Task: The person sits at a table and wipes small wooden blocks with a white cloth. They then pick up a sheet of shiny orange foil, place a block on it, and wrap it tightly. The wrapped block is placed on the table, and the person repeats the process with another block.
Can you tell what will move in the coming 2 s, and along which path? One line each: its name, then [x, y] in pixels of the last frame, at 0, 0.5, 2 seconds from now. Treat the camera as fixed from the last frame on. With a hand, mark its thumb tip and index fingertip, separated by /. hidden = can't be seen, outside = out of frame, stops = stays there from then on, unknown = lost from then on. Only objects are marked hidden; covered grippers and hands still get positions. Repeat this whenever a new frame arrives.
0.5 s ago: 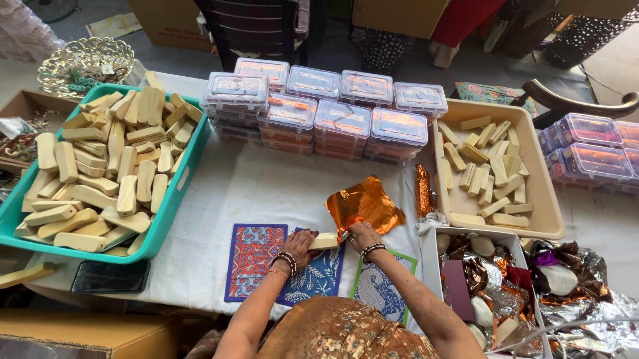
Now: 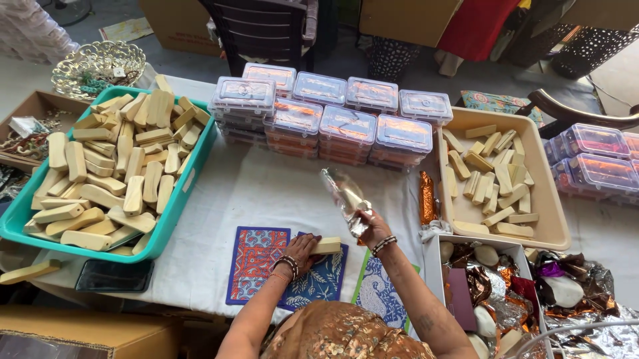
shiny orange foil sheet: [345, 199] [386, 202] [395, 195]
right hand: [361, 213]/[358, 207] [396, 218]/[394, 217] [392, 219]/[393, 213]

